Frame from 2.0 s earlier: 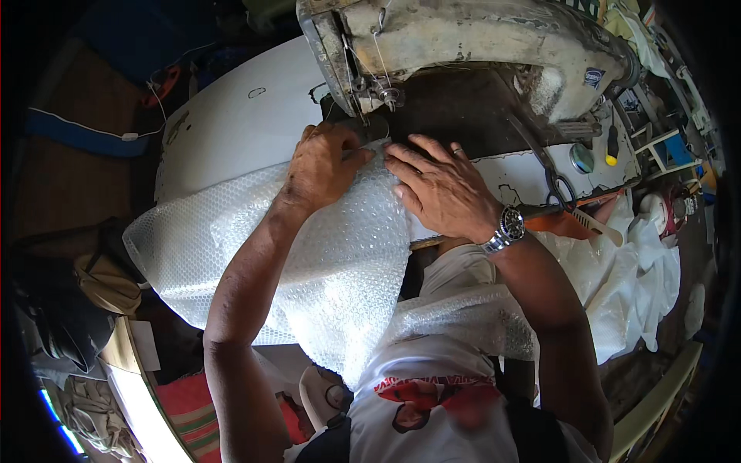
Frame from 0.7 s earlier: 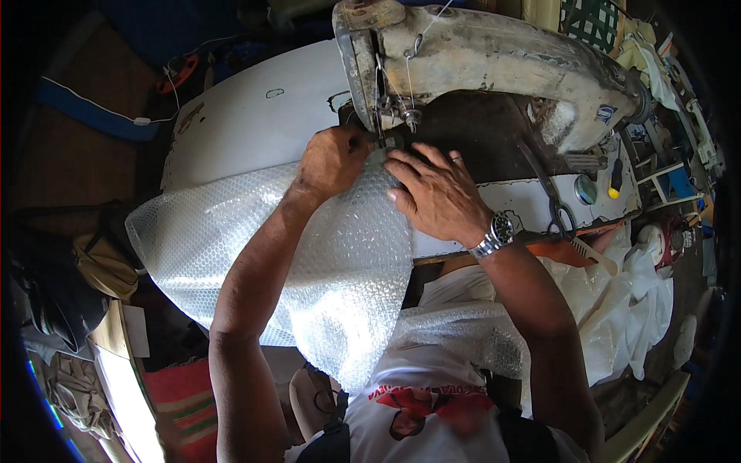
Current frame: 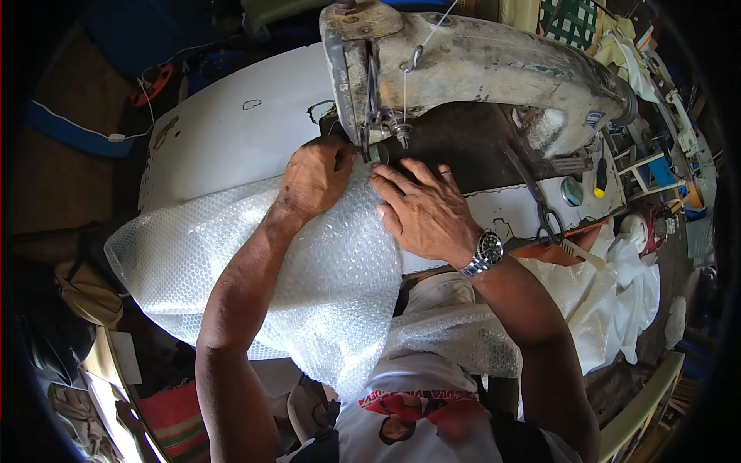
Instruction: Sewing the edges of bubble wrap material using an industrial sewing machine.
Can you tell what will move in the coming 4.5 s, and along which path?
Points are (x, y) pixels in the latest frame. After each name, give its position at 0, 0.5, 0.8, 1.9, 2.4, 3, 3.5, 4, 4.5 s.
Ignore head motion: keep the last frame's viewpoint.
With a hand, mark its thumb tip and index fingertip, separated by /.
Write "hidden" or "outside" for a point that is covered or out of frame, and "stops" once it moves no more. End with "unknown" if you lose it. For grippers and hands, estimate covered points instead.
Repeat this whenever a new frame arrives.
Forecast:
clear bubble wrap sheet: (299, 266) (302, 267) (301, 259) (276, 248) (305, 291) (327, 332) (305, 292) (277, 250) (265, 250)
left hand: (348, 158)/(343, 155) (345, 133)/(346, 121) (340, 123)/(345, 105) (135, 191)/(131, 189) (226, 203)/(203, 184) (370, 264)/(372, 234) (396, 310)/(399, 268) (391, 301)/(388, 261) (389, 301)/(388, 264)
right hand: (385, 211)/(381, 180) (401, 193)/(401, 164) (428, 320)/(426, 311) (360, 400)/(352, 387) (376, 422)/(366, 413) (395, 411)/(402, 398) (425, 252)/(422, 224) (390, 246)/(380, 213) (379, 219)/(374, 184)

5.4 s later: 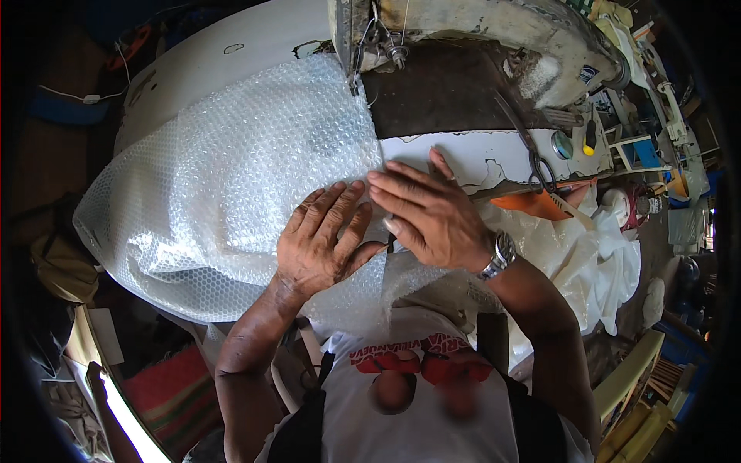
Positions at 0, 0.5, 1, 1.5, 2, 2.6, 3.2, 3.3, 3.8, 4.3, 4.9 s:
clear bubble wrap sheet: (255, 197) (287, 211) (254, 190) (237, 212) (245, 216) (256, 201) (268, 202) (268, 196) (263, 188) (265, 168) (258, 153)
left hand: (380, 245)/(366, 207) (382, 242)/(376, 215) (376, 236)/(372, 209) (372, 242)/(366, 214) (373, 238)/(365, 215) (344, 216)/(346, 188) (346, 70)/(351, 52) (347, 65)/(354, 49) (342, 66)/(346, 52) (330, 34)/(329, 24) (327, 15)/(321, 5)
right hand: (395, 221)/(378, 190) (528, 196)/(530, 172) (503, 163)/(496, 127) (367, 155)/(358, 121) (382, 192)/(370, 158) (406, 234)/(386, 209) (401, 221)/(383, 210) (401, 219)/(383, 208) (401, 212)/(382, 202) (391, 170)/(378, 159) (382, 126)/(364, 118)

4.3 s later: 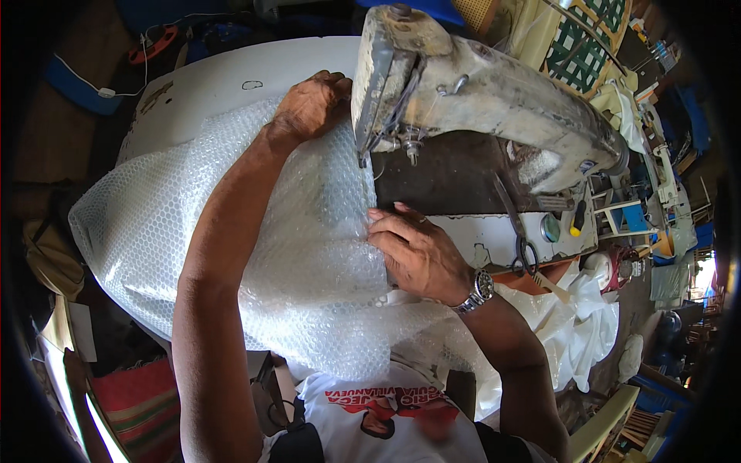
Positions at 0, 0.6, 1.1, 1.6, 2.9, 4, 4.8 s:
clear bubble wrap sheet: (269, 231) (263, 214) (240, 242) (249, 239) (283, 284) (273, 275) (251, 226)
left hand: (347, 102)/(348, 90) (348, 80)/(344, 68) (90, 247)/(69, 258) (90, 292)/(88, 299) (225, 268)/(192, 230) (358, 323)/(374, 301) (358, 317)/(369, 299)
right hand: (385, 254)/(374, 243) (383, 210)/(367, 201) (453, 316)/(444, 313) (386, 323)/(377, 293) (383, 415)/(367, 399) (398, 336)/(401, 311) (381, 248)/(381, 215)

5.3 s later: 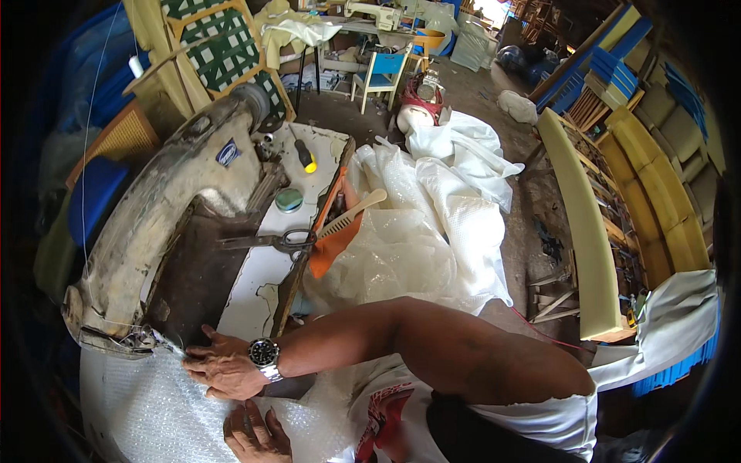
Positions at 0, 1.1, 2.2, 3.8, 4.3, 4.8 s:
clear bubble wrap sheet: (185, 422) (188, 445) (188, 454) (168, 440) (154, 428) (168, 446)
left hand: (264, 413)/(249, 406) (259, 429)/(239, 414) (265, 409)/(241, 399) (122, 335)/(114, 322) (106, 322)/(100, 315) (87, 339)/(77, 332)
right hand: (212, 398)/(196, 376) (279, 412)/(248, 406) (197, 368)/(175, 359) (240, 404)/(219, 389) (203, 386)/(191, 369) (184, 374)/(173, 365)

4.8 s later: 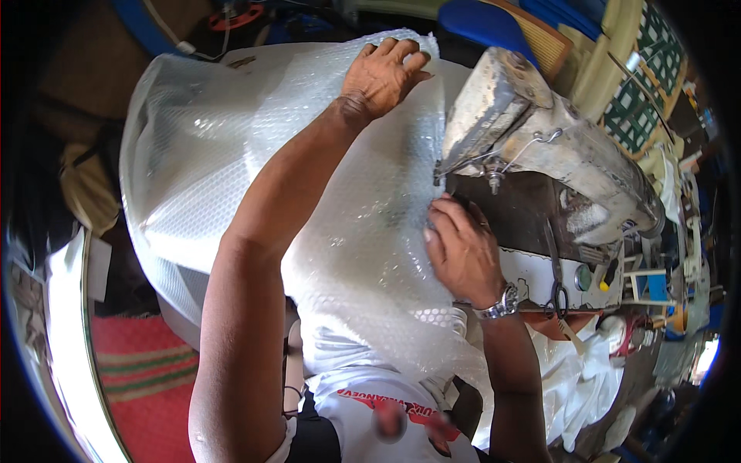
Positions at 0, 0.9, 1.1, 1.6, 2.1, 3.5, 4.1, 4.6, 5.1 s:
clear bubble wrap sheet: (307, 197) (286, 255) (305, 269) (297, 227) (311, 212) (320, 270) (313, 228) (319, 209) (304, 214)
left hand: (410, 77)/(413, 62) (222, 192)/(214, 184) (255, 212)/(239, 194) (152, 198)/(144, 200) (150, 151)/(143, 145) (425, 311)/(438, 256) (415, 342)/(430, 286) (414, 334)/(427, 282) (413, 334)/(421, 285)
right hand: (431, 234)/(433, 215) (303, 452)/(271, 390) (374, 417)/(336, 395) (391, 342)/(394, 326) (366, 358)/(384, 354) (379, 385)/(385, 394) (450, 245)/(450, 216) (438, 264)/(438, 234) (439, 265)/(434, 246)

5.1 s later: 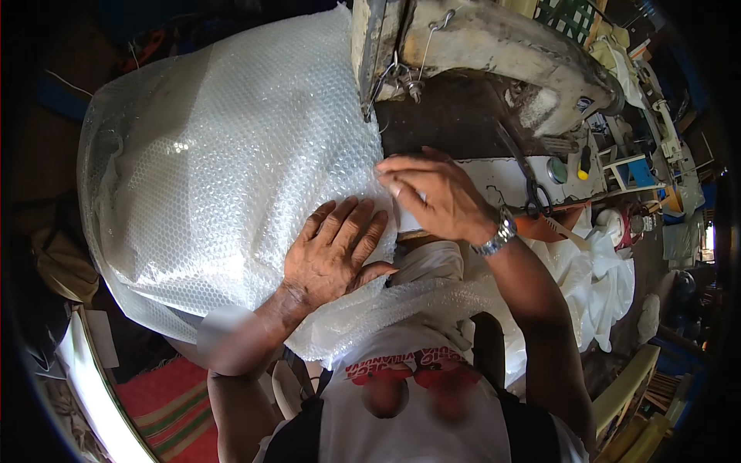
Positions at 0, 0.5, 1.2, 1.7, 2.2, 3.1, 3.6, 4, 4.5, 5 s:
clear bubble wrap sheet: (243, 185) (251, 194) (262, 200) (271, 200) (263, 182) (261, 159) (263, 146) (265, 147) (242, 177) (250, 173)
left hand: (393, 268)/(382, 214) (395, 266)/(387, 216) (391, 268)/(376, 220) (369, 182)/(359, 156) (352, 88)/(361, 77) (341, 59)/(346, 49) (339, 40)/(340, 31) (338, 21)/(336, 11) (139, 216)/(122, 216) (125, 212)/(122, 203)
right hand: (394, 188)/(385, 172) (389, 168)/(376, 147) (404, 247)/(393, 215) (415, 254)/(401, 231) (412, 262)/(399, 236) (397, 231)/(394, 196) (385, 188)/(384, 161) (387, 172)/(380, 141) (465, 252)/(454, 253) (374, 280)/(370, 266)

